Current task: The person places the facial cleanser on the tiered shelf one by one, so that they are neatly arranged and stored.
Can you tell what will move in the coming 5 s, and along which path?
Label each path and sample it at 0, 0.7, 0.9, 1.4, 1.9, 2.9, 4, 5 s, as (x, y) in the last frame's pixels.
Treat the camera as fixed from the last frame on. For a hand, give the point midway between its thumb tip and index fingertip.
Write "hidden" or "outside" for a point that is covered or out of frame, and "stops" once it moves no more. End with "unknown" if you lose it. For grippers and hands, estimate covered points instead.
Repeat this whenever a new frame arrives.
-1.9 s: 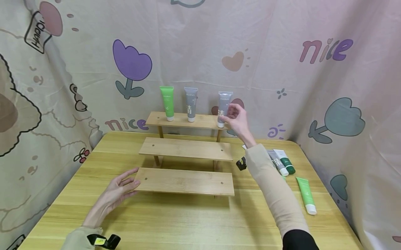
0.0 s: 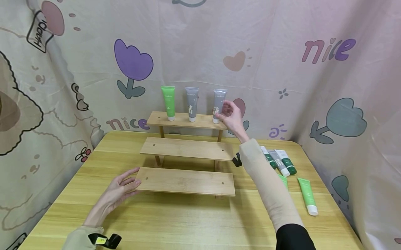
light green cleanser tube: (284, 182) (284, 182) (284, 182) (284, 182) (284, 182) (282, 193) (278, 192) (266, 179)
right hand: (215, 109) (228, 124) (234, 132) (251, 153) (268, 170) (279, 186) (279, 194) (269, 179)

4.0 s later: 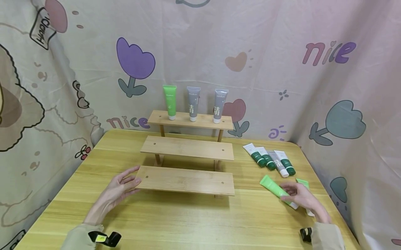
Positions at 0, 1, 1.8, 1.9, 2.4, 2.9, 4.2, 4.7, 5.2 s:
light green cleanser tube: (278, 191) (268, 177) (256, 162) (255, 160) (248, 153) (238, 144) (206, 131) (194, 130) (182, 129)
right hand: (278, 194) (268, 180) (253, 165) (252, 164) (244, 156) (232, 148) (199, 133) (186, 132) (175, 132)

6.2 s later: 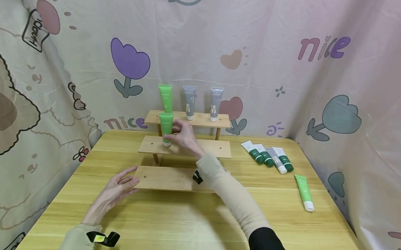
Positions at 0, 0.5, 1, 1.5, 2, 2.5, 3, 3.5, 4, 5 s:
right hand: (161, 131) (157, 132) (158, 132) (166, 134) (185, 142) (215, 151) (244, 164) (266, 173) (279, 176) (293, 185)

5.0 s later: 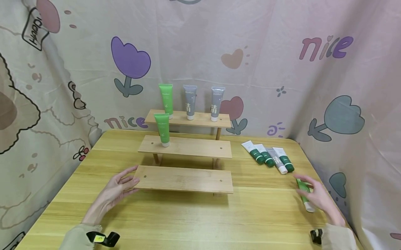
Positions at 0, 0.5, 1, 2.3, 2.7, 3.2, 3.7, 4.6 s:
light green cleanser tube: (305, 192) (305, 193) (304, 192) (301, 186) (299, 180) (295, 175) (287, 168) (266, 157)
right hand: (293, 185) (302, 190) (305, 191) (302, 188) (299, 182) (294, 178) (285, 168) (262, 158)

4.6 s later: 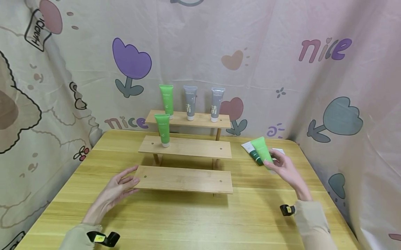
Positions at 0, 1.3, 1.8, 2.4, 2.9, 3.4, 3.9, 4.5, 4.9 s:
light green cleanser tube: (264, 154) (237, 141) (227, 136) (212, 133) (202, 131) (196, 131) (191, 131) stops
right hand: (262, 158) (232, 143) (222, 139) (206, 136) (196, 133) (190, 132) (185, 133) stops

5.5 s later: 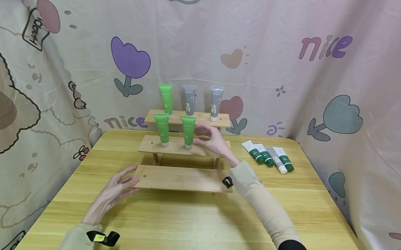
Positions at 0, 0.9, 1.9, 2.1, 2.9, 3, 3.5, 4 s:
white and dark green tube: (253, 152) (253, 152) (253, 152) (252, 152) (253, 153) (252, 154) (252, 157) (253, 162)
right hand: (189, 136) (238, 146) (249, 157) (249, 157) (251, 159) (251, 159) (253, 161) (254, 163)

